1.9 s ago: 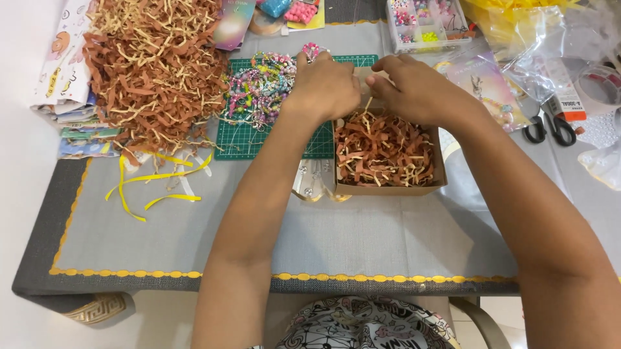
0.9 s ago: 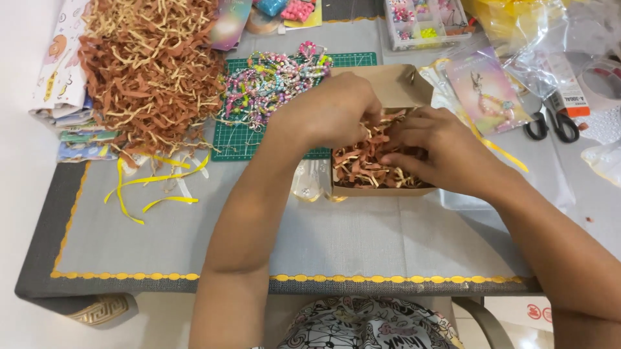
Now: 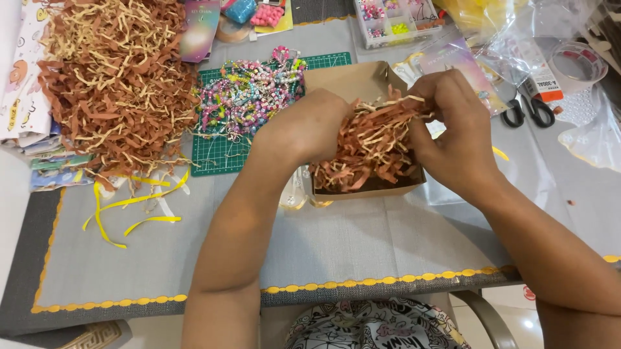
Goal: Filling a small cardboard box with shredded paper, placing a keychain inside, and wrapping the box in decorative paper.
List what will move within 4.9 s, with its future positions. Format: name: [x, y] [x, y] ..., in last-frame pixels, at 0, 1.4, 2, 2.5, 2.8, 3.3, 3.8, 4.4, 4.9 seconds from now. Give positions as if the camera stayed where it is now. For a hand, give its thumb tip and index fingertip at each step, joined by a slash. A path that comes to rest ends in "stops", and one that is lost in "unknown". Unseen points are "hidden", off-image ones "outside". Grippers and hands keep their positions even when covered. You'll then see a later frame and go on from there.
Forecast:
small bunch of brown shredded paper: [371, 143] [361, 151] [364, 153] [367, 155] [360, 155] [352, 154] [355, 155] [350, 151] [350, 152]
left hand: [311, 144]/[332, 138] [360, 81]/[338, 85] [343, 109]/[354, 116] [328, 138]/[341, 148] [315, 119]/[348, 126] [297, 176]/[284, 157] [309, 147]/[318, 156] [308, 96]/[305, 98] [310, 108]/[303, 95]
right hand: [420, 119]/[414, 104] [435, 154]/[428, 137] [438, 127]/[434, 132] [429, 129]/[420, 133] [410, 142]/[375, 135] [365, 179]/[362, 160] [364, 172]/[364, 157] [358, 208]/[353, 191] [357, 207]/[354, 189]

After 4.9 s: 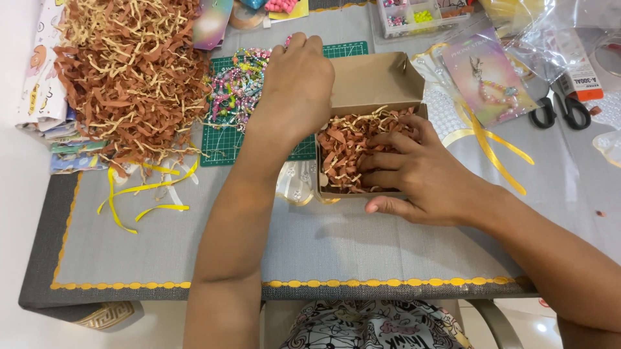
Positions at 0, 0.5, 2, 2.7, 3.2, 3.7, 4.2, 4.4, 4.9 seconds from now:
small bunch of brown shredded paper: [363, 148] [374, 153] [374, 154] [382, 155] [380, 155] [383, 154] [382, 157] [361, 156] [356, 153]
left hand: [324, 100]/[317, 86] [336, 134]/[345, 136] [341, 120]/[359, 117] [343, 160]/[345, 155] [328, 151]/[338, 154] [321, 138]/[341, 141] [337, 147]/[344, 148] [305, 119]/[342, 120] [223, 65]/[235, 62]
right hand: [367, 207]/[365, 187] [425, 142]/[416, 140] [400, 139]/[395, 129] [407, 163]/[404, 153] [410, 148]/[402, 146] [425, 143]/[405, 145] [430, 144]/[401, 144] [417, 139]/[403, 131] [416, 108]/[433, 138]

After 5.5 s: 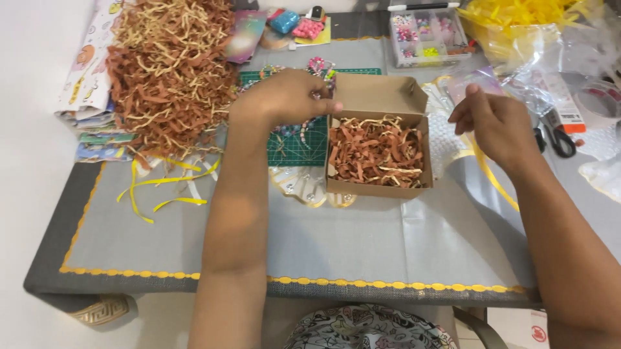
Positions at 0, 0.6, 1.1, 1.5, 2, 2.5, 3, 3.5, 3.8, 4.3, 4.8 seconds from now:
beaded keychain on a card in a clear bag: [475, 87] [486, 98] [508, 66] [450, 108] [436, 134] [436, 136] [431, 149] [422, 150] [416, 157] [418, 164] [414, 164]
left hand: [340, 106]/[325, 105] [340, 113]/[335, 92] [436, 85]/[419, 62] [435, 95]/[429, 96] [429, 95]/[418, 108] [422, 98]/[427, 92] [399, 99]/[413, 91] [425, 108]/[419, 121] [429, 114]/[412, 134] [437, 121]/[429, 130] [429, 121]/[422, 128]
right hand: [469, 88]/[452, 126] [472, 120]/[507, 87] [498, 78]/[507, 75] [447, 132]/[462, 111] [453, 116]/[457, 97] [471, 103]/[477, 91] [473, 108]/[471, 112] [503, 127]/[494, 101] [443, 125]/[442, 122] [435, 129]/[444, 123] [445, 125]/[447, 119]

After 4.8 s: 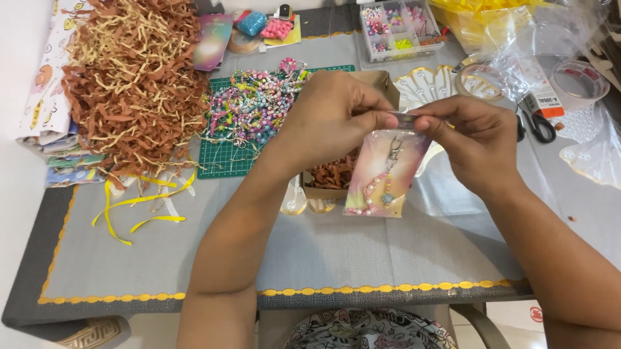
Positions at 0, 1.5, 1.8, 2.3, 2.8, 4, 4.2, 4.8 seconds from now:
small brown cardboard box: [338, 170] [338, 170] [338, 170] [338, 170] [350, 139] [365, 129] [369, 126] [371, 141]
beaded keychain on a card in a clear bag: [385, 166] [358, 145] [359, 154] [351, 153] [360, 150] stops
left hand: [399, 119]/[393, 127] [319, 158]/[311, 121] [315, 147]/[304, 147] [310, 146]/[304, 92] [304, 123]/[310, 126] [317, 99]/[311, 77] [308, 104]/[314, 99] [303, 122]/[319, 109]
right hand: [418, 121]/[419, 114] [406, 124]/[407, 112] [395, 129]/[400, 123] [389, 135]/[394, 132] [398, 128]/[412, 135] [416, 102]/[428, 75] [420, 107]/[419, 84] [430, 117]/[422, 107]

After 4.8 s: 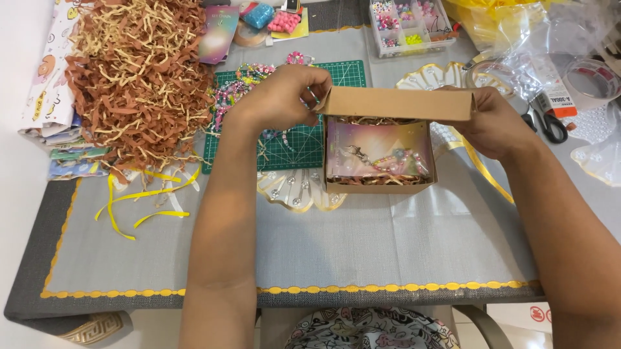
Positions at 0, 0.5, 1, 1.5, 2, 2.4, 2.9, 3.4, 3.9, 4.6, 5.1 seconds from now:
small brown cardboard box: [381, 141] [380, 148] [377, 149] [388, 112] [389, 109] [370, 110] [367, 109] [367, 109] [368, 109] [379, 114] [394, 102]
left hand: [309, 120]/[325, 106] [313, 142]/[327, 113] [337, 179]/[352, 113] [339, 139]/[358, 80] [360, 161]/[361, 81] [377, 166]/[403, 99] [389, 170]/[406, 98] [394, 169]/[406, 99] [369, 172]/[407, 101] [376, 102]/[360, 65] [358, 88]/[351, 56]
right hand: [438, 116]/[430, 106] [423, 131]/[412, 112] [447, 165]/[419, 95] [424, 160]/[414, 86] [419, 161]/[424, 71] [400, 143]/[408, 85] [395, 152]/[407, 85] [392, 155]/[405, 84] [389, 157]/[406, 85] [401, 162]/[405, 88] [403, 138]/[408, 88]

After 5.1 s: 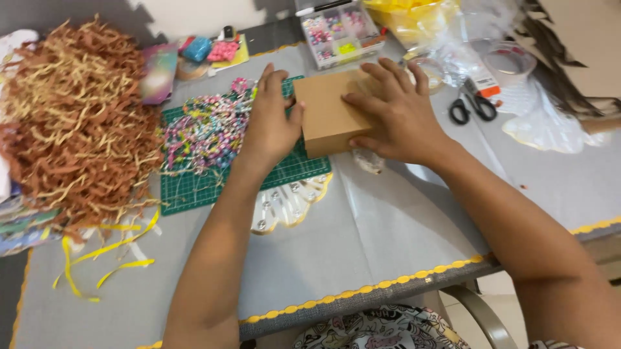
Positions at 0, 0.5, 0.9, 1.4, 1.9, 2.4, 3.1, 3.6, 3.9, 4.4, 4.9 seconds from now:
small brown cardboard box: [340, 111] [362, 74] [337, 71] [376, 77] stops
white bear-print wrapping paper: [14, 47] [14, 47] [14, 47] [14, 47] outside outside [24, 216] [265, 169] [298, 185] [314, 174] [279, 212]
left hand: [303, 103]/[291, 74] [371, 139]/[357, 95] [327, 179]/[323, 142] outside [8, 199]/outside outside outside [173, 155]/[162, 144] [201, 165]/[178, 144] [196, 161]/[197, 166] [124, 86]/[124, 104]
right hand: [355, 142]/[348, 96] [379, 97]/[376, 70] [355, 102]/[351, 65] [390, 96]/[399, 98] unknown

